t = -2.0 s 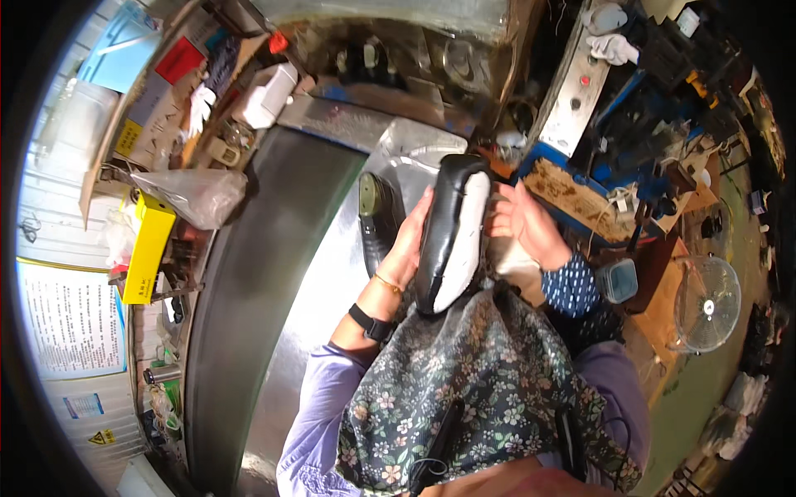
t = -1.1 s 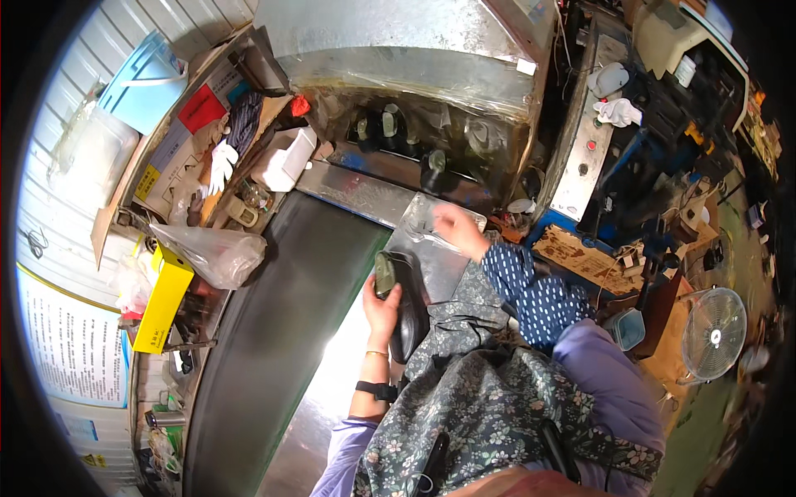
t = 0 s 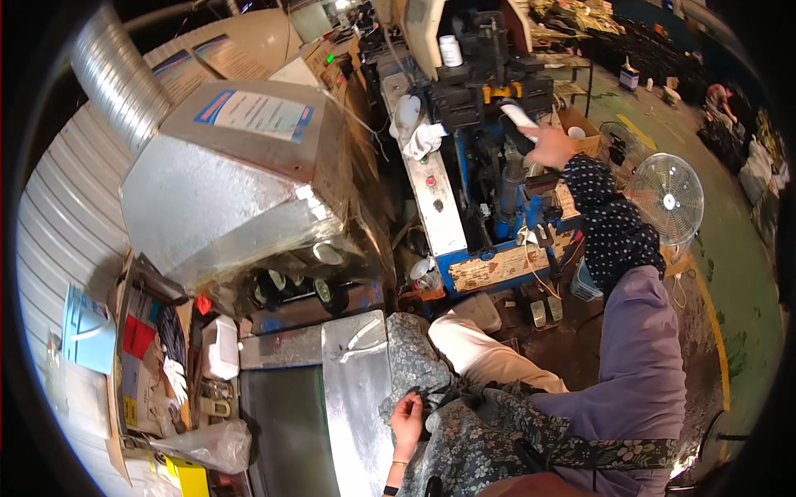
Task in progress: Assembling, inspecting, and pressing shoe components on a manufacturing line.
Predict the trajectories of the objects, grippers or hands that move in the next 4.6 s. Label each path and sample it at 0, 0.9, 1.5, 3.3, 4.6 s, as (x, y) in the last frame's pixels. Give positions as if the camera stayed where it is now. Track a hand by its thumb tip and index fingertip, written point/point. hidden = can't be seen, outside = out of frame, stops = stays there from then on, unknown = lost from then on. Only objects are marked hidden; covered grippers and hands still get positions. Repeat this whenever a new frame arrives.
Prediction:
black shoe with white insole on a green last: (517, 127) (515, 117) (507, 101) hidden (531, 150)
black shoe with white insole on a green last: hidden hidden hidden outside (440, 401)
left hand: (418, 399)/(415, 394) (415, 398)/(412, 394) (417, 395)/(414, 394) outside (390, 359)/(407, 358)
right hand: (531, 158)/(522, 128) (503, 155)/(504, 126) (499, 133)/(501, 106) (457, 326)/(453, 318) (411, 389)/(399, 375)

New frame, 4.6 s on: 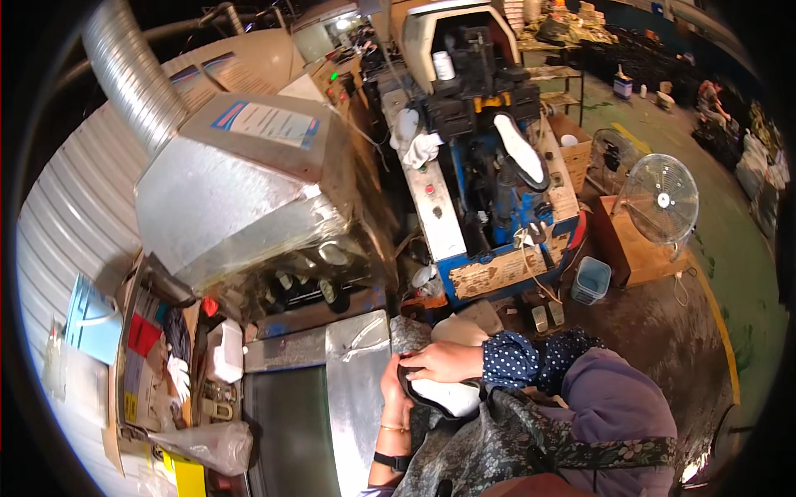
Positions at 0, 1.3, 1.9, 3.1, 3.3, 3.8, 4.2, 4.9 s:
black shoe with white insole on a green last: (520, 152) (520, 152) (520, 152) (520, 152) (520, 152) (504, 142) (405, 372) (366, 298)
black shoe with white insole on a green last: (442, 391) (419, 384) (432, 380) (360, 400) (361, 410) (363, 404) stops
left hand: (392, 354)/(409, 353) (421, 363)/(408, 353) (422, 359)/(405, 352) (385, 423)/(351, 423) (398, 449)/(356, 435) (430, 407)/(419, 395) (375, 360)/(396, 349) (382, 401)/(351, 402)
right hand: (412, 379)/(401, 367) (434, 364)/(441, 361) (449, 371)/(444, 361) (407, 314)/(398, 309) (453, 208)/(450, 203) (510, 180)/(517, 144) (439, 354)/(425, 317) (369, 302)/(374, 286)

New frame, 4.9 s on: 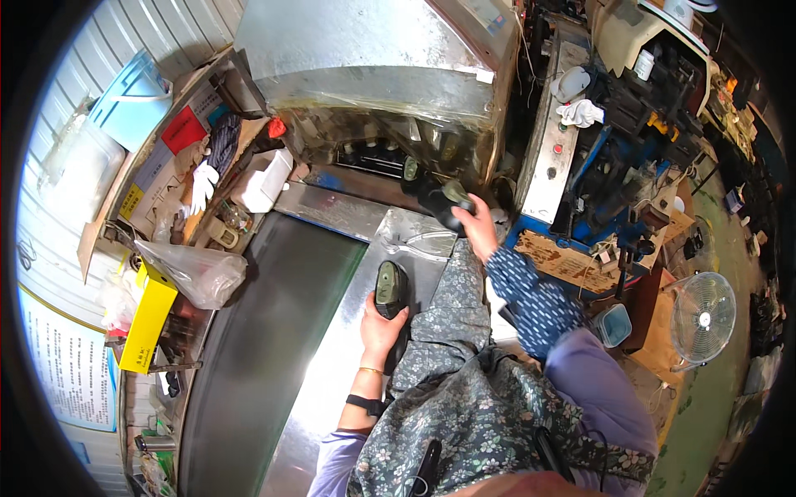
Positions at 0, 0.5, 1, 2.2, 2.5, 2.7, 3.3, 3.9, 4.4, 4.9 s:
black shoe with white insole on a green last: (393, 308) (483, 263) (679, 171) (668, 160) (662, 147) stops
left hand: (404, 311)/(371, 295) (450, 300)/(442, 271) (436, 340)/(435, 327) (436, 327)/(434, 321) (444, 329)/(442, 325) (401, 341)/(398, 333) (419, 307)/(424, 290) (421, 299)/(418, 285) (447, 322)/(443, 297) (447, 323)/(443, 298)
right hand: (456, 212)/(466, 199) (502, 290)/(494, 252) (665, 195)/(680, 169) (644, 186)/(658, 164) (647, 165)/(657, 143) (654, 155)/(669, 145) (498, 332)/(506, 308) (521, 332)/(534, 312) (517, 330)/(529, 310) (650, 162)/(656, 153)

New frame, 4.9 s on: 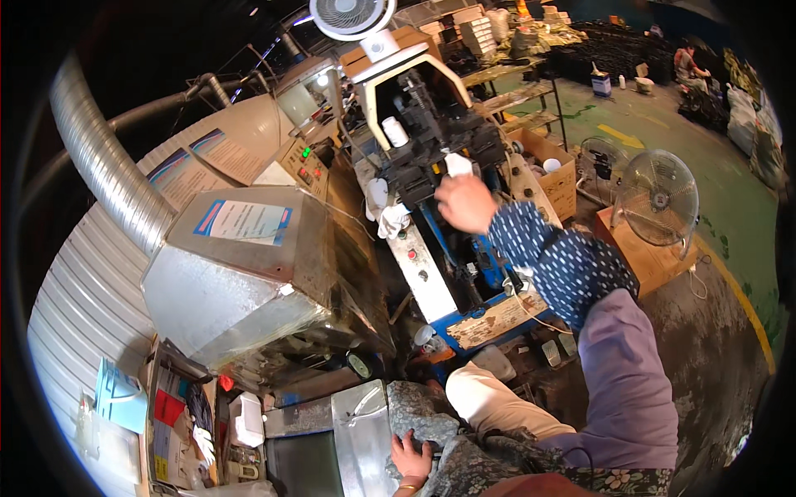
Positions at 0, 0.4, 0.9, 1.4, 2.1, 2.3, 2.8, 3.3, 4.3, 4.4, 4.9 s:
black shoe with white insole on a green last: (458, 166) (458, 172) (441, 264) (384, 444) (314, 374) stops
left hand: (428, 445)/(409, 432) (428, 445)/(411, 433) (416, 436)/(413, 430) (361, 468)/(370, 461) (359, 372)/(343, 362) (384, 361)/(360, 353) (391, 372)/(387, 367) (452, 416)/(454, 408) (473, 430)/(470, 419) stops
right hand: (446, 213)/(445, 199) (469, 201)/(469, 169) (477, 298)/(458, 270) (426, 424)/(404, 418) (474, 416)/(467, 413) (471, 416)/(465, 413) (464, 417)/(459, 412) (459, 420)/(460, 417) (494, 410)/(497, 407) (497, 408)/(501, 405) (497, 418)/(499, 415)

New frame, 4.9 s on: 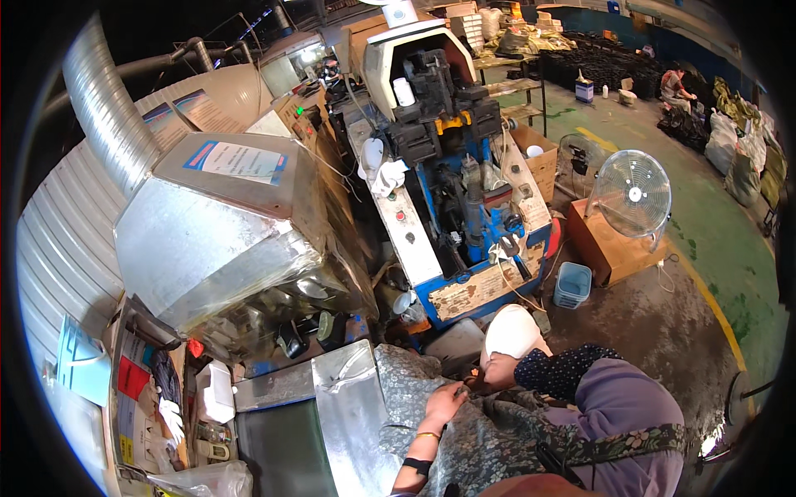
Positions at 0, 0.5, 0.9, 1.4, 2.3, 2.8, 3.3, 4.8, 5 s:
right hand: (487, 381)/(488, 379) (477, 390)/(483, 386) (482, 384)/(479, 381) (483, 386)/(483, 383) (478, 388)/(483, 381) (482, 387)/(487, 383) (479, 387)/(485, 383) stops

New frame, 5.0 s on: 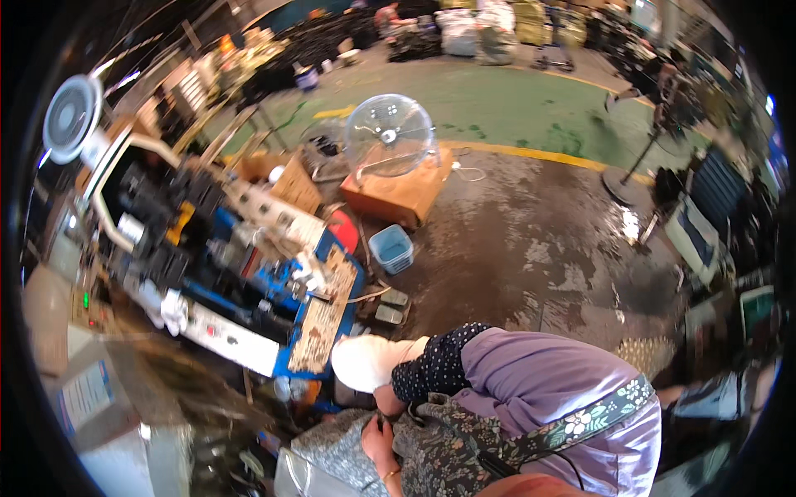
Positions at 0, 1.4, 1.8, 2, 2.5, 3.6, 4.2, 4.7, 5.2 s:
left hand: (387, 421)/(376, 416) (396, 395)/(390, 395) (398, 396)/(391, 396) (398, 396)/(392, 396) (400, 388)/(394, 389) (397, 397)/(392, 398) (403, 416)/(397, 413) outside outside
right hand: (387, 403)/(386, 398) (381, 368)/(376, 363) (380, 371)/(377, 366) (379, 373)/(377, 368) (379, 365)/(379, 361) (389, 393)/(391, 389) (408, 415)/(409, 413) (394, 411)/(392, 406) (387, 392)/(384, 389)

